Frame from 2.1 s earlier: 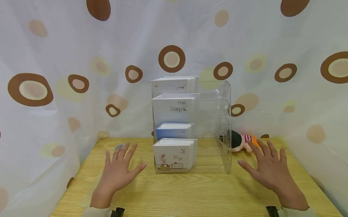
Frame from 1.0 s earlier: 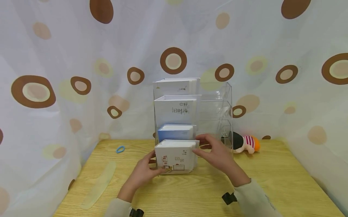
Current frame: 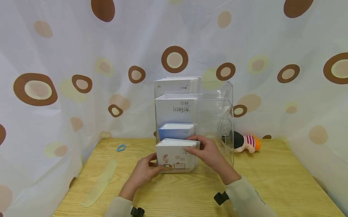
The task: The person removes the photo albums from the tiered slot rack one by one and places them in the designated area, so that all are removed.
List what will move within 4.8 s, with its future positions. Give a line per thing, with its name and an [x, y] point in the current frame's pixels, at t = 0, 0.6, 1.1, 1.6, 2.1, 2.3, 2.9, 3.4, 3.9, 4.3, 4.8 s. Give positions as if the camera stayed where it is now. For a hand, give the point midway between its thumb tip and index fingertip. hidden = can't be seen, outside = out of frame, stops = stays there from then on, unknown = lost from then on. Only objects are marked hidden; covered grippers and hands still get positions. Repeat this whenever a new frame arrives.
white photo album with room illustration: [177, 157] [176, 157] [176, 157] [177, 155] [178, 152] [180, 151] [183, 150] [184, 156] [186, 170] [185, 181] [183, 188]
right hand: [189, 143] [189, 143] [188, 142] [189, 140] [191, 137] [193, 135] [197, 133] [199, 138] [199, 148] [196, 155] [194, 160]

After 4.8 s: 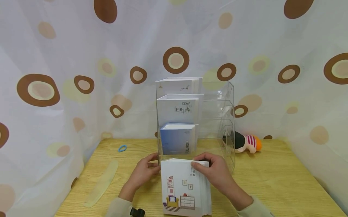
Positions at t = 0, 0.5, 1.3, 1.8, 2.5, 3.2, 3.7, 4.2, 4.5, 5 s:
white photo album with room illustration: [185, 188] [182, 192] [179, 198] [178, 199] [174, 205] [172, 208] stops
right hand: [195, 160] [192, 163] [187, 171] [185, 174] [182, 182] [180, 186] [179, 188] [179, 188] [178, 187] [180, 182]

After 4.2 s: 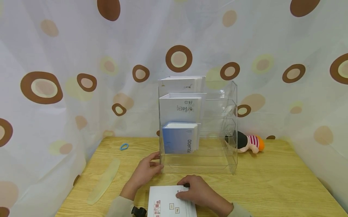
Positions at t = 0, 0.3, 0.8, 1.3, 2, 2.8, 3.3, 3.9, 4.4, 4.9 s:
right hand: [180, 187] [180, 186] [182, 181] [186, 165] [193, 149] [205, 130] [200, 126] [196, 126] [193, 126] [191, 126]

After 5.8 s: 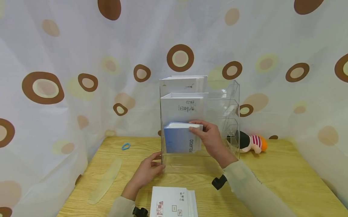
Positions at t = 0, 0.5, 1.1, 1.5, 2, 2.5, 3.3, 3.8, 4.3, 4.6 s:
blue Polaroid photo album: [183, 139] [184, 137] [184, 135] [184, 134] [190, 135] [193, 144] [204, 165] [213, 176] [220, 191] [220, 196]
right hand: [192, 126] [193, 123] [194, 121] [195, 120] [200, 121] [204, 127] [216, 146] [224, 156] [230, 166] [229, 170]

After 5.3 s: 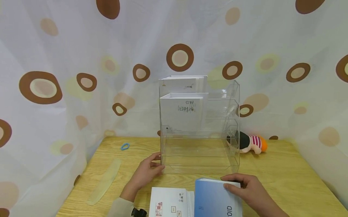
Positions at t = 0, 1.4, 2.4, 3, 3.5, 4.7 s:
blue Polaroid photo album: [218, 204] [215, 208] [214, 210] stops
right hand: [225, 178] [218, 187] [217, 191] [216, 191] [216, 190] [215, 174]

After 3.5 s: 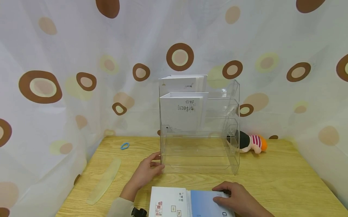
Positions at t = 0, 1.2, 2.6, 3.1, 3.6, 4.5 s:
right hand: [216, 190] [215, 174] [212, 102] [204, 98] [198, 97] [194, 96]

